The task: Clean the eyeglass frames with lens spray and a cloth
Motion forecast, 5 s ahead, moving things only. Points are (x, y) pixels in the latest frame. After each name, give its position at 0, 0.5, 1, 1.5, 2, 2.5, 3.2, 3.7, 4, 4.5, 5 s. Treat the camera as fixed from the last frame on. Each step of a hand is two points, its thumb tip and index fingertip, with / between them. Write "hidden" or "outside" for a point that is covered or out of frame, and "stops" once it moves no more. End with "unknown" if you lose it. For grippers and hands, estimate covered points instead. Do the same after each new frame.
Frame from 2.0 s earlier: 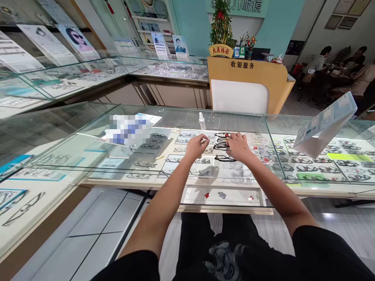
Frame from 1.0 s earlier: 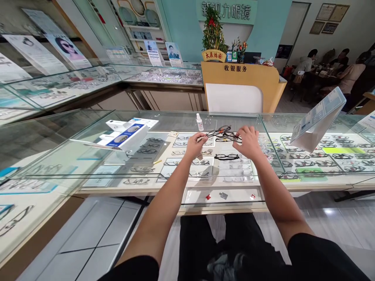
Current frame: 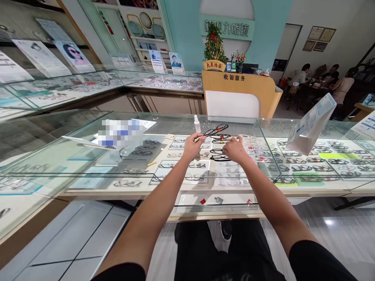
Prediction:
black round eyeglasses: (214, 130) (224, 134) (222, 140) (219, 143) (219, 142) (219, 142) (217, 139) (230, 133) (230, 130) (231, 130) (230, 135)
small white lens spray bottle: (197, 124) (197, 124) (197, 124) (197, 124) (197, 124) (197, 124) (197, 124) (197, 124) (197, 124) (195, 119) (209, 134)
left hand: (206, 136)/(203, 138) (217, 142)/(213, 144) (217, 142)/(216, 142) (220, 146)/(217, 147) (219, 145)/(216, 147) (221, 147)/(218, 149) (217, 143)/(215, 143) (200, 134)/(198, 130) (202, 131)/(198, 125) (203, 124)/(202, 122) (210, 139)/(201, 134)
right hand: (224, 148)/(224, 156) (222, 135)/(224, 141) (220, 143)/(226, 149) (216, 147)/(223, 152) (237, 133)/(238, 130) (222, 141)/(229, 130) (211, 149)/(212, 141) (224, 136)/(224, 132) (224, 135)/(225, 132) (225, 136)/(227, 132) (225, 140)/(225, 136)

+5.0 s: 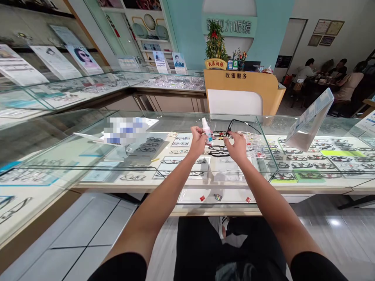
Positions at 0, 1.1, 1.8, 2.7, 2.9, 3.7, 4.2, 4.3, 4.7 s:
black round eyeglasses: (229, 131) (213, 146) (221, 138) (233, 136) (235, 140) (233, 143) (233, 141) (230, 143) (224, 149)
small white lens spray bottle: (207, 130) (198, 149) hidden (165, 141) (168, 143) stops
beige cleaning cloth: (195, 146) (195, 146) (195, 146) (195, 146) (195, 146) (194, 147) (186, 150) (191, 156) (216, 178)
left hand: (209, 135)/(200, 130) (208, 137)/(206, 144) unknown
right hand: (224, 137)/(225, 133) (209, 154)/(205, 156) (217, 141)/(212, 141) (229, 143)/(224, 142) (231, 146)/(227, 145) (229, 147)/(224, 146) (229, 146)/(223, 146) (228, 147)/(221, 147) (219, 153)/(214, 152)

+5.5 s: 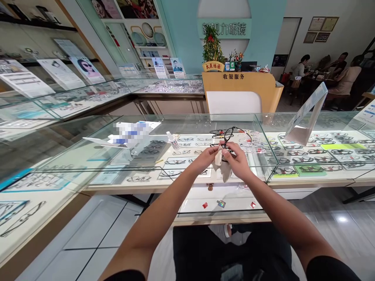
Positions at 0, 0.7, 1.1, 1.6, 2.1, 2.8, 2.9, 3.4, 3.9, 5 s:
black round eyeglasses: (227, 143) (225, 143) (227, 144) (226, 145) (227, 144) (228, 148) (226, 150) (227, 147) (225, 150) (223, 151)
beige cleaning cloth: (222, 162) (217, 158) (222, 159) (222, 157) (222, 157) (218, 154) (218, 155) (214, 154) (217, 154) (215, 150)
left hand: (226, 151)/(226, 154) (227, 153)/(223, 150) (223, 147)/(221, 156) (225, 147)/(224, 149) (231, 157)/(228, 147) (214, 139)/(218, 147) (213, 139)/(217, 147) (210, 134)/(218, 142) (212, 137)/(217, 144) (214, 142)/(213, 141)
right hand: (222, 149)/(217, 145) (222, 147)/(215, 145) (227, 142)/(219, 147) (223, 144)/(214, 145) (226, 142)/(218, 145) (226, 144)/(224, 153) (224, 147)/(221, 155) (225, 144)/(222, 152) (223, 149)/(220, 154) (222, 150)/(217, 155)

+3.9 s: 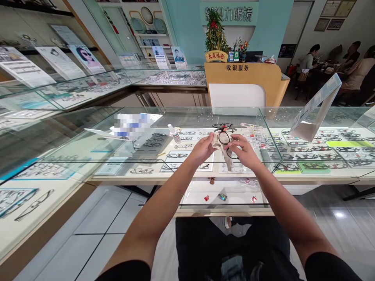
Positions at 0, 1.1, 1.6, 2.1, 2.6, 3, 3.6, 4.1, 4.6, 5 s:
black round eyeglasses: (228, 144) (226, 146) (224, 147) (225, 147) (224, 146) (223, 147) (225, 147) (223, 151) (239, 135) (238, 134)
beige cleaning cloth: (222, 148) (219, 145) (219, 149) (221, 154) (219, 154) (220, 153) (224, 153) (222, 152) (213, 140) (194, 129)
left hand: (215, 130)/(220, 138) (217, 136)/(216, 136) (215, 131)/(209, 134) (224, 144)/(220, 143) (225, 144)/(221, 143) (226, 147)/(222, 144) (218, 137)/(218, 146) (219, 136)/(217, 146) (197, 122)/(198, 126) (191, 126)/(189, 121)
right hand: (226, 143)/(222, 149) (225, 145)/(220, 150) (221, 146)/(218, 152) (222, 145)/(227, 156) (223, 145)/(230, 157) (221, 145)/(230, 157) (223, 143)/(220, 155) (218, 148)/(217, 160) (241, 132)/(231, 140) (240, 133)/(230, 141)

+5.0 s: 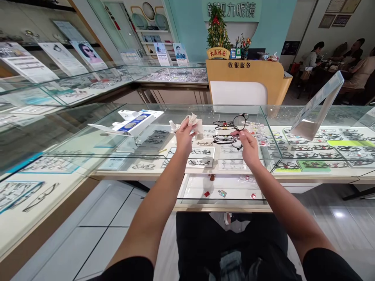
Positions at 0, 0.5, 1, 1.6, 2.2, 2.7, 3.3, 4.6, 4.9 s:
black round eyeglasses: (238, 131) (236, 134) (233, 147) (226, 99) (225, 61) (225, 74) (225, 81) (221, 72) (221, 70)
left hand: (192, 123)/(191, 118) (204, 131)/(188, 118) (231, 149)/(224, 132) (221, 109)/(191, 88) (215, 86)/(181, 50) (212, 90)/(184, 58) (212, 97)/(191, 76) (215, 97)/(176, 56) (211, 89)/(181, 57)
right hand: (240, 129)/(230, 138) (240, 131)/(229, 142) (230, 142)/(233, 157) (233, 115)/(247, 94) (244, 84)/(267, 44) (241, 95)/(256, 70) (238, 99)/(258, 77) (239, 94)/(255, 61) (239, 90)/(257, 53)

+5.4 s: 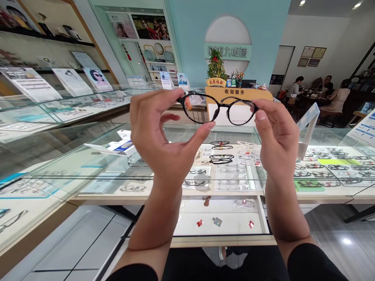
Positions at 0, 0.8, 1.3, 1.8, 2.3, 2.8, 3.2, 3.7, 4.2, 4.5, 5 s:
black round eyeglasses: (220, 109) (225, 112) (219, 113) (232, 116) (210, 128) (210, 130) (219, 142) stops
left hand: (214, 124)/(182, 91) (219, 124)/(192, 94) (218, 125)/(185, 94) (216, 110)/(223, 117) (208, 136)/(218, 138) (212, 140)/(221, 144) (200, 142)/(199, 151) (200, 144)/(199, 154) (208, 149)/(207, 152) (209, 152)/(208, 154) (216, 146)/(217, 148)
right hand: (258, 113)/(248, 105) (265, 112)/(258, 106) (258, 115)/(254, 107) (230, 130)/(226, 115) (208, 139)/(207, 132) (208, 137)/(214, 136) (220, 145)/(224, 143) (223, 151)/(225, 150) (230, 151)/(228, 153) (266, 156)/(267, 157) (273, 160)/(275, 161)

